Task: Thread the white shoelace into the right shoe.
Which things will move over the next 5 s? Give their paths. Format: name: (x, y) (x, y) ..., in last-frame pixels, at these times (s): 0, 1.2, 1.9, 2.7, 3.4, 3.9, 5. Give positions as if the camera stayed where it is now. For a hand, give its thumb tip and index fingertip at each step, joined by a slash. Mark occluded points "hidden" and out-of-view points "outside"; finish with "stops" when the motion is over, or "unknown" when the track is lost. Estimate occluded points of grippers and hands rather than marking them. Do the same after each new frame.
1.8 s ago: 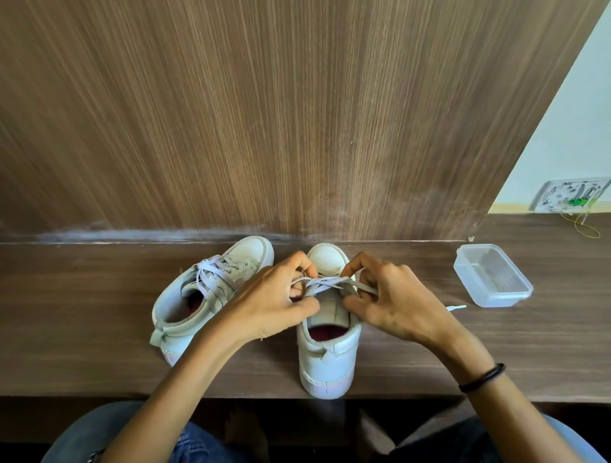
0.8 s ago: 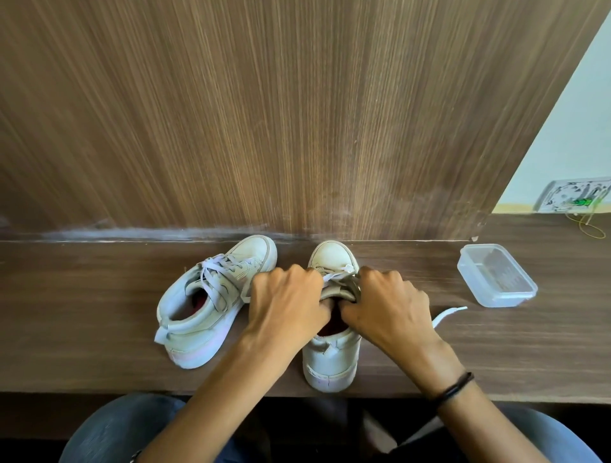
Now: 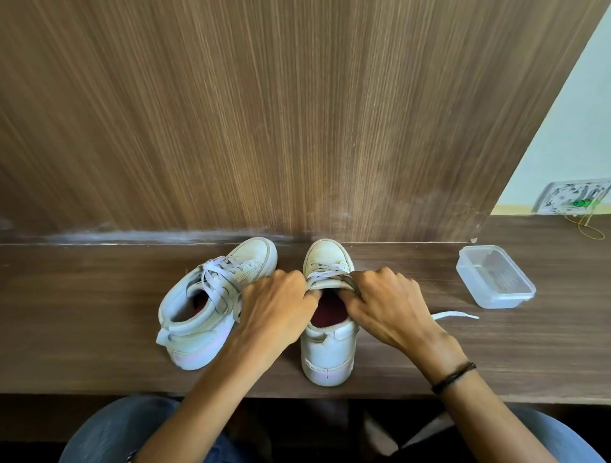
white shoelace: (329, 273) (328, 268) (327, 266) (330, 257) (325, 252) (335, 257) (319, 262)
left hand: (316, 277)/(296, 295) (306, 233)/(308, 257) (304, 220)/(318, 226) (324, 240)/(324, 228) (325, 243)/(335, 241) (332, 255)/(341, 234) (320, 245)/(328, 257)
right hand: (340, 283)/(362, 293) (365, 232)/(358, 259) (358, 220)/(345, 235) (344, 236)/(343, 231) (332, 242)/(325, 234) (347, 241)/(337, 240) (328, 264)/(325, 254)

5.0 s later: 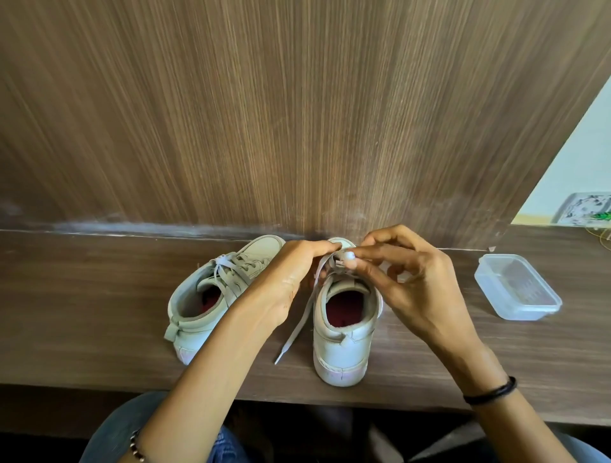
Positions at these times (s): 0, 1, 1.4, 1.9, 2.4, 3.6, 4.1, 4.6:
left hand: (339, 244)/(347, 258) (322, 244)/(332, 261) (318, 249)/(325, 267) (315, 247)/(323, 265) (316, 238)/(323, 257) (324, 233)/(330, 248) (319, 224)/(320, 240) (326, 222)/(331, 231)
right hand: (350, 264)/(347, 254) (390, 235)/(391, 248) (408, 249)/(410, 259) (401, 274)/(413, 285) (385, 278)/(395, 310) (371, 273)/(366, 260) (361, 297)/(372, 312) (385, 256)/(390, 271)

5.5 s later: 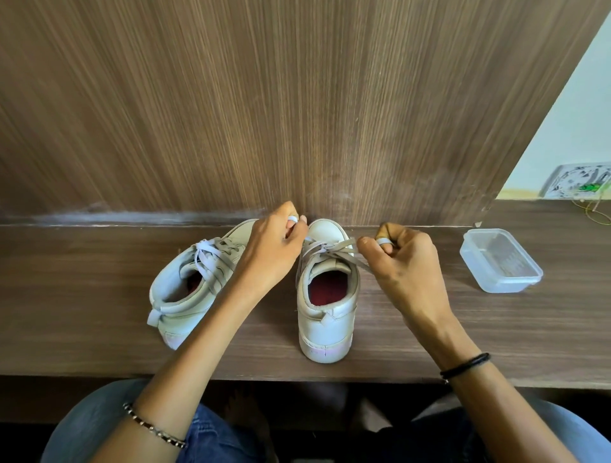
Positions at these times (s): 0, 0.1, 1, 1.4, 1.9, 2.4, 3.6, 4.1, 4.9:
white sneaker (right foot): (327, 292) (327, 292) (327, 292) (326, 293) (324, 293) (327, 292) (357, 305) (583, 346) hidden
white sneaker (left foot): (198, 281) (198, 281) (198, 281) (214, 285) (230, 284) (272, 284) (296, 292) (446, 292) hidden
white shoelace: (329, 248) (328, 248) (322, 254) (323, 252) (320, 251) (329, 251) (359, 252) (610, 259) hidden
left hand: (301, 217)/(287, 232) (294, 222)/(287, 232) (275, 227)/(275, 211) (204, 250)/(199, 240) (195, 279)/(190, 290) (256, 270)/(251, 283) (289, 273)/(280, 293) (424, 263)/(412, 280) unknown
right hand: (363, 243)/(393, 257) (363, 247)/(394, 259) (346, 252)/(361, 241) (339, 280)/(354, 262) (342, 274)/(349, 268) (344, 273)/(351, 266) (381, 278)/(394, 309) outside unknown

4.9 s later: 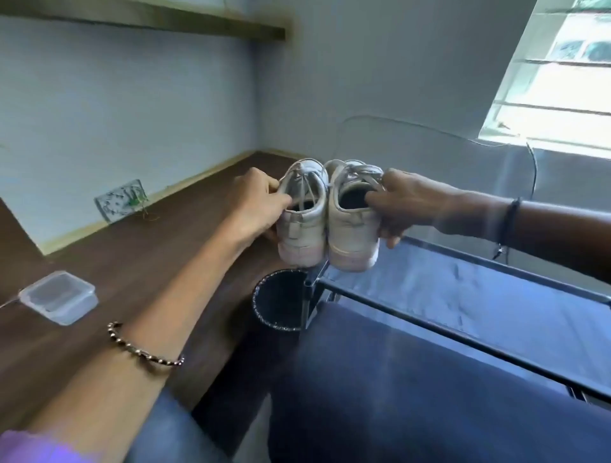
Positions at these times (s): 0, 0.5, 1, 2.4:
white sneaker (right foot): (355, 216) (423, 264) (421, 272) hidden
white sneaker (left foot): (303, 213) (377, 249) (375, 257) hidden
white shoelace: (357, 172) (432, 231) (431, 239) hidden
left hand: (292, 202)/(292, 212) (365, 235)/(364, 244) (366, 240)/(364, 247) (72, 297)/(89, 304)
right hand: (375, 201)/(378, 219) (438, 257)/(453, 259) (437, 260)/(454, 269) (85, 293)/(112, 287)

